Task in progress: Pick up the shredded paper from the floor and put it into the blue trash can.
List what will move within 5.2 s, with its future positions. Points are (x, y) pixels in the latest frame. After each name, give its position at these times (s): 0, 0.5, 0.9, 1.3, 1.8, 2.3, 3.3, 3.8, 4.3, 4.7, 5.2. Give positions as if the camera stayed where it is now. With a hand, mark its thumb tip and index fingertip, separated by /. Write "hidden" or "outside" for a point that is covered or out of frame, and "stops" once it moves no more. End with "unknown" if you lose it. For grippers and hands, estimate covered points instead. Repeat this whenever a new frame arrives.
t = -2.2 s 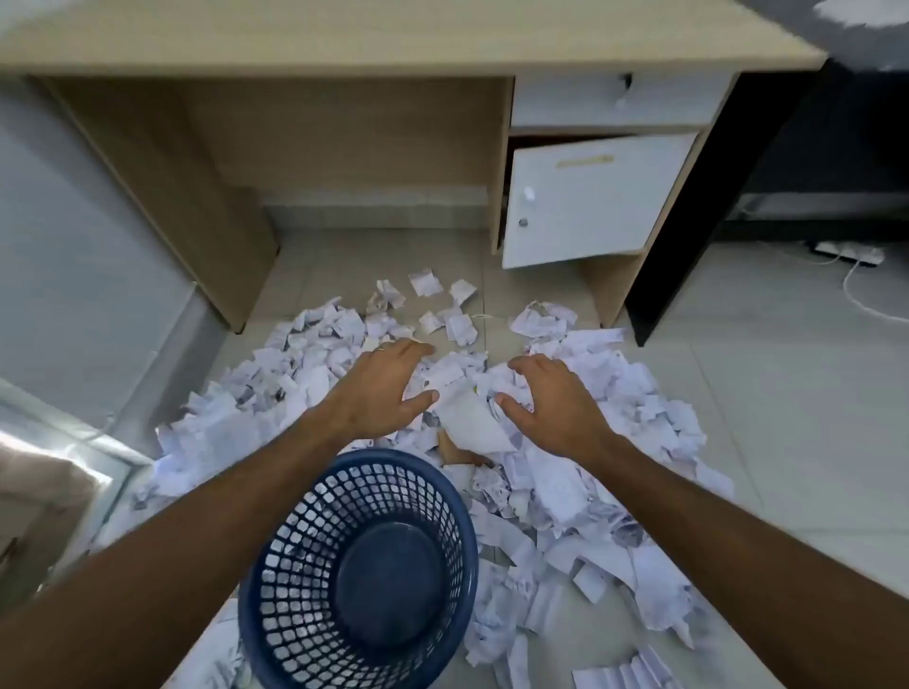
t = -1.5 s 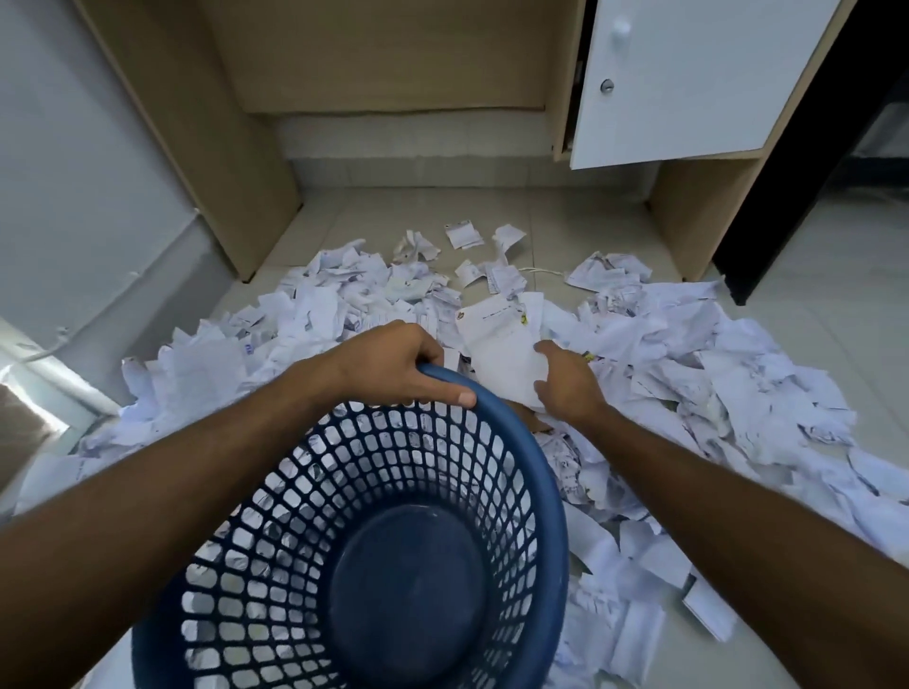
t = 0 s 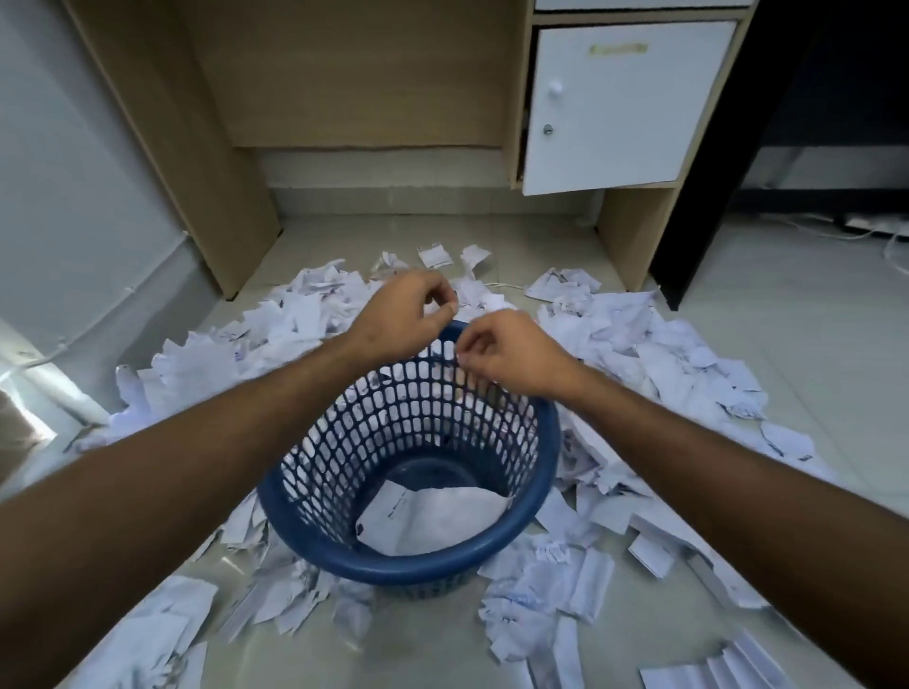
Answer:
large bunch of torn paper: hidden (636, 412) (606, 391) (602, 374) (621, 291) (507, 245) (424, 205) (471, 156) (422, 214) (404, 414) (397, 439)
left hand: (453, 305)/(453, 308) (646, 373)/(635, 353) (623, 422)/(561, 394) (613, 388)/(553, 372) (592, 263)/(576, 234) (447, 208)/(440, 171) (385, 205)/(388, 167) (438, 231)/(352, 100) (431, 268)/(370, 150) (380, 445)/(350, 360) (355, 486)/(325, 466)
right hand: (464, 358)/(457, 358) (693, 384)/(688, 379) (621, 425)/(638, 398) (632, 392)/(634, 394) (684, 262)/(663, 275) (575, 259)/(561, 261) (496, 256)/(489, 244) (533, 191)/(532, 196) (440, 222)/(450, 168) (413, 396)/(410, 351) (429, 460)/(428, 435)

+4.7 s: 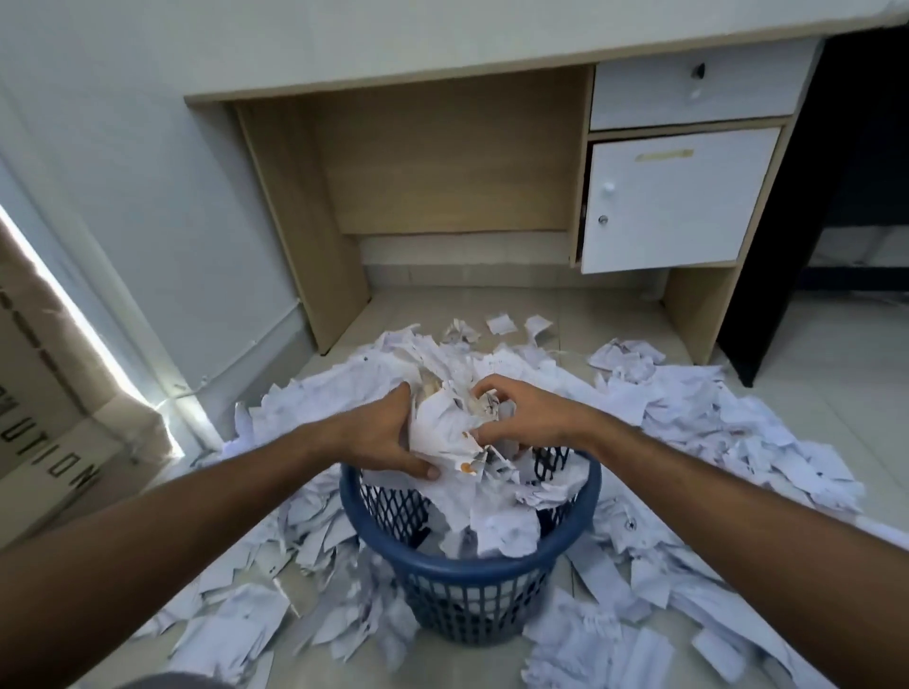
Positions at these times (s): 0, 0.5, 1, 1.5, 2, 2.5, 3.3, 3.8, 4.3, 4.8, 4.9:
large bunch of torn paper: (462, 448) (454, 474) (456, 504) (456, 514) (479, 494) stops
handful of torn paper: hidden hidden hidden hidden hidden hidden (660, 532) (692, 463) (639, 321) (461, 395) (459, 441)
left hand: (440, 475)/(422, 403) (416, 514)/(393, 494) (458, 527)/(464, 438) (467, 577)/(481, 490) (487, 449)/(498, 411) (687, 457)/(697, 414) (640, 547)/(627, 502) (666, 448)/(666, 443) (648, 328)/(626, 313) (455, 401)/(459, 377) (459, 440)/(465, 417)
right hand: (471, 435)/(471, 398) (482, 499)/(483, 478) (455, 508)/(450, 453) (470, 557)/(476, 503) (500, 435)/(496, 431) (702, 439)/(688, 425) (666, 550)/(672, 521) (711, 471)/(700, 456) (642, 345)/(650, 314) (502, 373)/(510, 345) (508, 384)/(511, 361)

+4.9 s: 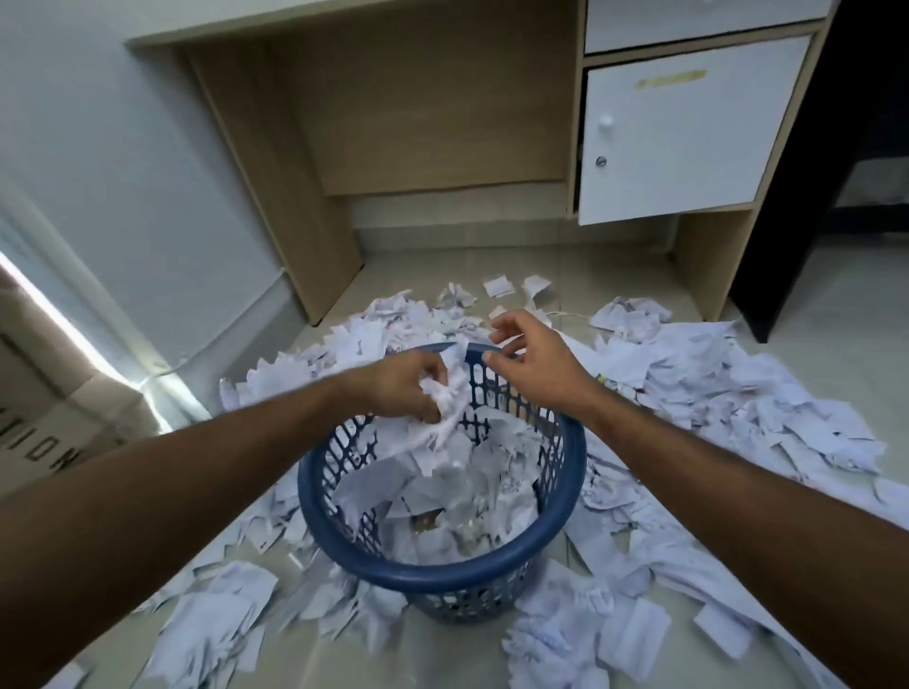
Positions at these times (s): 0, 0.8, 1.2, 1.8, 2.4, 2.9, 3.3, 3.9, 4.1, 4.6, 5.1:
handful of torn paper: (438, 415) (450, 456) (450, 456) (450, 456) hidden hidden hidden hidden hidden hidden hidden
bunch of folded paper scraps: hidden hidden (725, 663) (705, 588) (733, 341) (488, 354) (465, 456) (441, 422) stops
left hand: (436, 414)/(443, 389) (772, 512)/(749, 493) outside/(674, 579) (624, 648)/(640, 561) (710, 402)/(677, 333) (447, 412)/(446, 351) (447, 534)/(456, 431) (620, 410)/(617, 364) (689, 456)/(694, 410) (727, 625)/(716, 541) outside/(675, 672)
right hand: (487, 351)/(492, 326) (737, 502)/(732, 485) outside/(774, 607) (767, 596)/(781, 618) (805, 350)/(788, 361) (517, 345)/(519, 350) (468, 494)/(468, 466) (630, 396)/(625, 391) (711, 442)/(716, 444) (749, 629)/(736, 574) outside

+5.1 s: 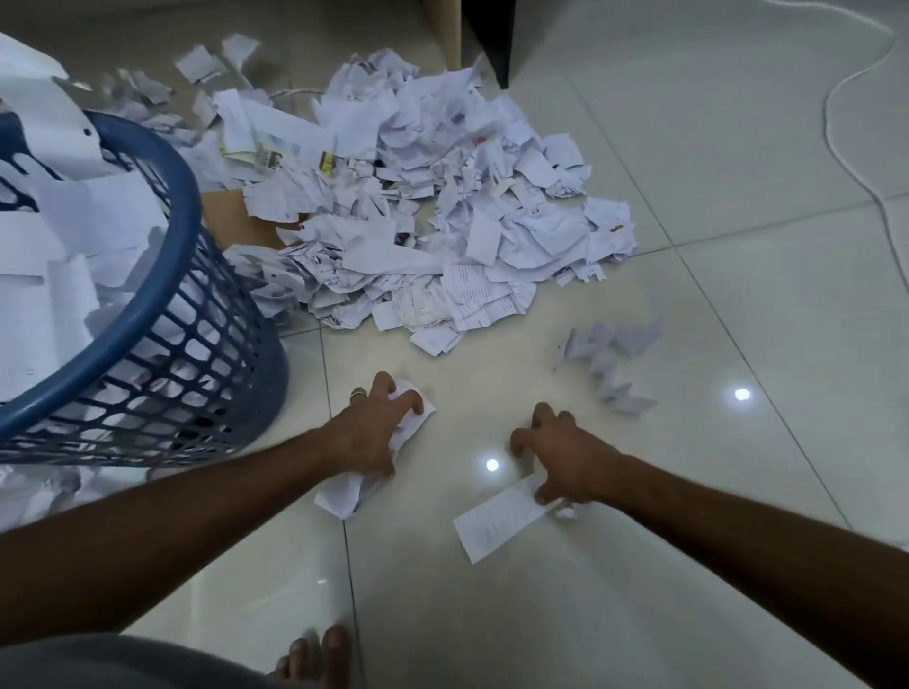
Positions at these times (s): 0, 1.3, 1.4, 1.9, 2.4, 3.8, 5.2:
bunch of crumpled paper strips: (476, 469) (491, 312) (493, 295) (472, 280) (452, 177) (71, 285) (118, 185)
left hand: (395, 476)/(418, 415) (462, 331)/(463, 312) (453, 324)/(455, 315) (439, 297)/(436, 299) (406, 148)/(405, 154) (51, 240)/outside (457, 263)/(436, 189)
right hand: (539, 500)/(517, 451) (553, 309)/(542, 299) (535, 292)/(525, 260) (523, 269)/(521, 267) (499, 146)/(492, 159) (92, 247)/(54, 196) (477, 245)/(464, 175)

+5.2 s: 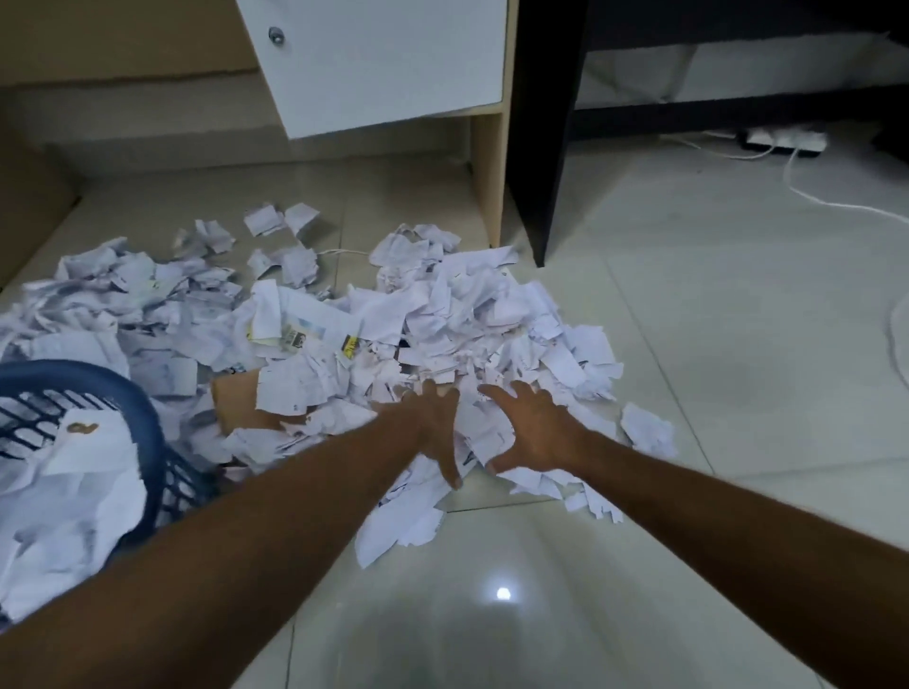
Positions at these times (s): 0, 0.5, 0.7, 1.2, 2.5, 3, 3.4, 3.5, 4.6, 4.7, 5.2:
handful of white paper scraps: (480, 426) (453, 444) (448, 417) (369, 283) outside outside stops
wad of shredded paper: hidden hidden hidden hidden hidden (480, 467) (480, 467) (480, 467) (440, 436) (434, 420) (209, 253)
left hand: (461, 492)/(456, 386) (425, 463)/(418, 444) (413, 435)/(410, 437) (294, 283)/(293, 286) outside (210, 314)/(223, 335) (461, 506)/(374, 450) (445, 508)/(346, 453) (444, 426)/(452, 419) (430, 403)/(433, 395) (144, 223)/(184, 208)
right hand: (487, 470)/(484, 384) (484, 440)/(479, 429) (488, 408)/(470, 394) (416, 283)/(405, 267) (80, 584)/(74, 538) (232, 376)/(217, 359) (543, 444)/(551, 410) (551, 449)/(573, 409) (455, 416)/(441, 410) (445, 400)/(429, 395) (191, 209)/(153, 230)

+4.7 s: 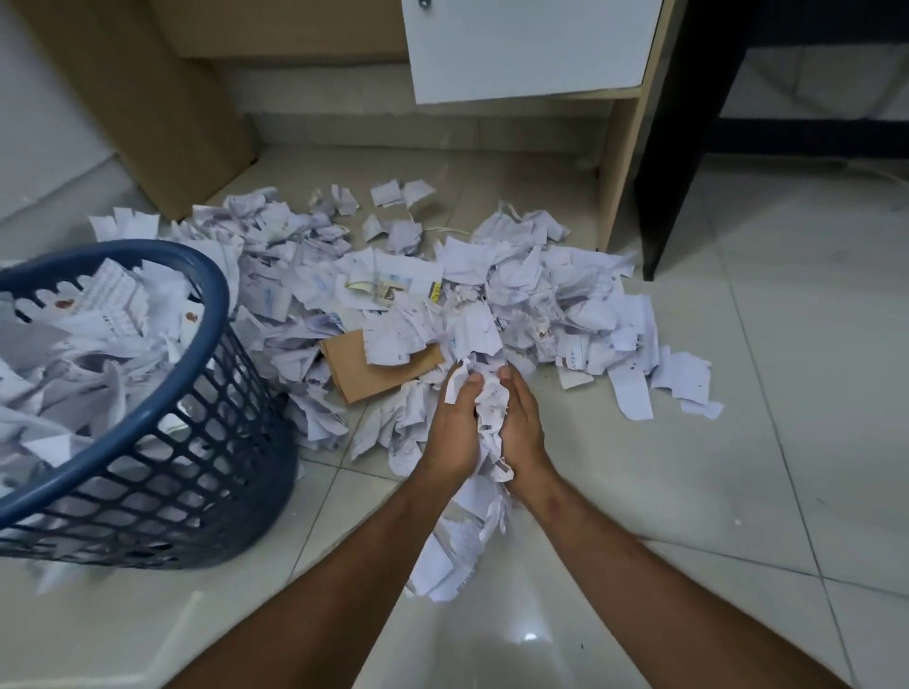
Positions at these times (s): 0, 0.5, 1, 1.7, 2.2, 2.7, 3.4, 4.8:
wad of shredded paper: (486, 405) (309, 173) outside (61, 343) (43, 339) (43, 339) hidden hidden
clump of printed paper scraps: hidden hidden hidden hidden hidden hidden (513, 383) (207, 98)
left hand: (480, 375)/(487, 372) (253, 113)/(292, 115) outside outside (101, 405)/(109, 332) (393, 417)/(391, 356) (488, 444)/(454, 383) (178, 205)/(181, 161)
right hand: (495, 375)/(481, 368) (294, 111)/(260, 124) outside (7, 292)/(82, 271) (120, 355)/(121, 359) (419, 434)/(423, 373) (551, 377)/(601, 326) (299, 161)/(277, 160)

